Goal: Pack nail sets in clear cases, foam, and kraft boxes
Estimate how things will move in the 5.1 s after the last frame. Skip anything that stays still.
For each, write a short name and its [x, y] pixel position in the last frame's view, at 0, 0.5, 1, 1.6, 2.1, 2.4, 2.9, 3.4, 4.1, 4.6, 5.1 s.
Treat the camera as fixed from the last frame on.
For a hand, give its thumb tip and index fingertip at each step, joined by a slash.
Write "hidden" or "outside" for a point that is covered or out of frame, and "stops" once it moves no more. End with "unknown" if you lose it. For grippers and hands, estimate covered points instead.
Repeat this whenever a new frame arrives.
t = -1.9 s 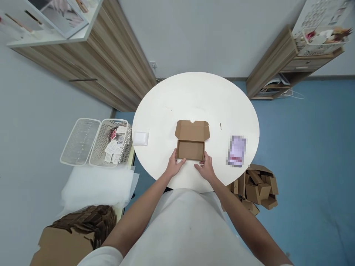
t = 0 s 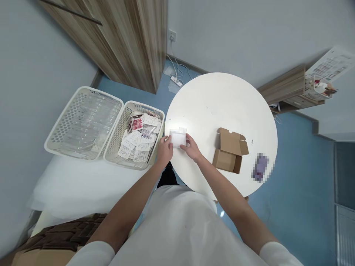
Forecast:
kraft cardboard mailer box: [230, 152] [230, 152] [230, 152] [230, 152] [230, 152] [230, 148] [231, 151] [229, 165] [231, 173] [228, 173] [220, 176]
white foam-wrapped package: [178, 138] [190, 157] [223, 160] [223, 156] [223, 157] [221, 156] [214, 170] stops
left hand: [171, 144]/[172, 136] [185, 161]/[185, 154] [219, 166]/[219, 157] [224, 164]/[223, 155] [224, 166]/[224, 155] [220, 169]/[223, 166] [225, 149]/[212, 139] [218, 160]/[217, 156] [220, 166]/[220, 161] [218, 161]/[220, 160] [213, 163]/[211, 158]
right hand: [181, 145]/[186, 133] [199, 162]/[199, 151] [233, 170]/[234, 158] [230, 167]/[233, 153] [229, 166]/[235, 153] [229, 169]/[228, 164] [249, 158]/[246, 150] [248, 174]/[239, 165] [247, 183]/[245, 168] [247, 178]/[241, 169] [234, 182]/[235, 169]

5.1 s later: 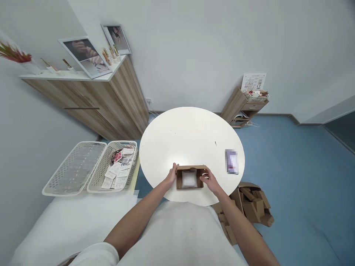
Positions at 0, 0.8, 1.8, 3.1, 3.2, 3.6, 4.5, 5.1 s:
kraft cardboard mailer box: [190, 177] [185, 175] [185, 179] [187, 175] [187, 176] [186, 176] [192, 186] [192, 186]
left hand: [174, 164]/[179, 165] [175, 175]/[172, 169] [175, 193]/[172, 176] [175, 175]/[177, 168] [176, 176]/[178, 169] [175, 171]/[174, 168] [186, 191]/[177, 181] [185, 191]/[180, 182]
right hand: [201, 178]/[203, 167] [198, 189]/[198, 174] [195, 197]/[199, 179] [201, 176]/[200, 169] [200, 178]/[200, 170] [200, 176]/[199, 172] [203, 201]/[209, 187] [202, 196]/[205, 184]

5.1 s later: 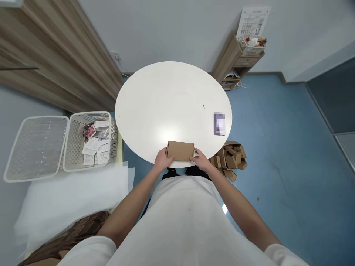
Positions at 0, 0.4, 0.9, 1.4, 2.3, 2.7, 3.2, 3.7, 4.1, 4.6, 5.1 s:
kraft cardboard mailer box: [180, 151] [198, 150] [254, 165] [254, 164] hidden hidden hidden hidden hidden hidden hidden
card of pink press-on nails: hidden hidden hidden hidden hidden hidden hidden hidden [92, 145] [88, 150] [88, 159]
left hand: [174, 157]/[168, 149] [193, 152]/[185, 144] [251, 163]/[246, 156] [250, 166]/[243, 156] [180, 168]/[175, 162] [144, 191]/[143, 183] [101, 213]/[100, 204] [74, 175]/[71, 167] [91, 151]/[92, 146] [89, 153]/[85, 150] [86, 171]/[80, 161]
right hand: [191, 158]/[194, 148] [205, 158]/[208, 149] unknown

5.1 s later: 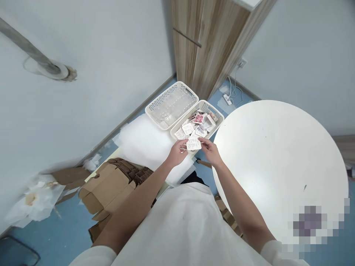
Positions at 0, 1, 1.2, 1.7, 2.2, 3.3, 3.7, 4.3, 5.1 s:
card of pink press-on nails: [194, 143] [268, 214] [279, 222] [284, 229] [279, 218] [233, 172] [221, 161] [224, 158] [224, 150]
left hand: [187, 151]/[189, 140] [260, 217]/[256, 212] [276, 226]/[271, 223] [290, 228]/[284, 215] [278, 218]/[272, 214] [227, 175]/[230, 163] [216, 163]/[219, 155] [215, 169]/[217, 162] [216, 161]/[218, 152]
right hand: [201, 146]/[198, 139] [283, 228]/[274, 216] [291, 237]/[282, 229] [302, 236]/[289, 227] [293, 233]/[290, 216] [234, 182]/[242, 170] [221, 168]/[227, 160] [213, 176]/[218, 166] [213, 166]/[218, 157]

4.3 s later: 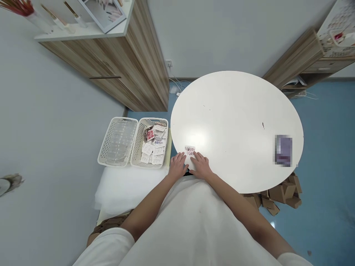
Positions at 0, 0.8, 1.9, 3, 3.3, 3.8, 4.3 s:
card of pink press-on nails: [190, 151] [185, 144] stops
left hand: [188, 165]/[187, 157] [184, 158]/[182, 149] [198, 176]/[191, 166] [167, 219]/[163, 205] [151, 209]/[148, 196] [113, 178]/[112, 172] [107, 167]/[106, 157]
right hand: [190, 172]/[190, 160] [184, 164]/[185, 153] [209, 176]/[205, 163] [174, 209]/[169, 199] [160, 196]/[156, 189] [111, 169]/[112, 162] [113, 160]/[115, 155]

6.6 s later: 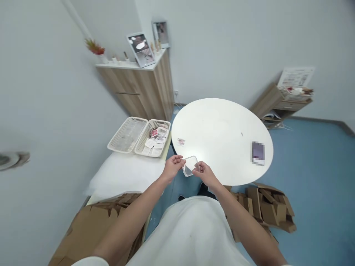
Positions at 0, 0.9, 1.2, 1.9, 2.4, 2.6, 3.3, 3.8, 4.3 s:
clear plastic case: [190, 166] [230, 153] [235, 151] [225, 147] [228, 147] [226, 148] [229, 151] [231, 150] [230, 146]
left hand: [186, 160]/[184, 159] [222, 149]/[217, 147] [231, 152]/[227, 151] [225, 155]/[223, 146] [225, 156]/[224, 141] [224, 155]/[222, 143] [226, 158]/[225, 145] [227, 158]/[226, 145] [228, 153]/[225, 142]
right hand: [193, 171]/[195, 168] [239, 156]/[238, 155] [242, 157]/[242, 157] [233, 145]/[232, 147] [235, 148]/[235, 145] [230, 157]/[229, 147] [232, 159]/[232, 152] [234, 159]/[235, 152] [233, 152]/[235, 146]

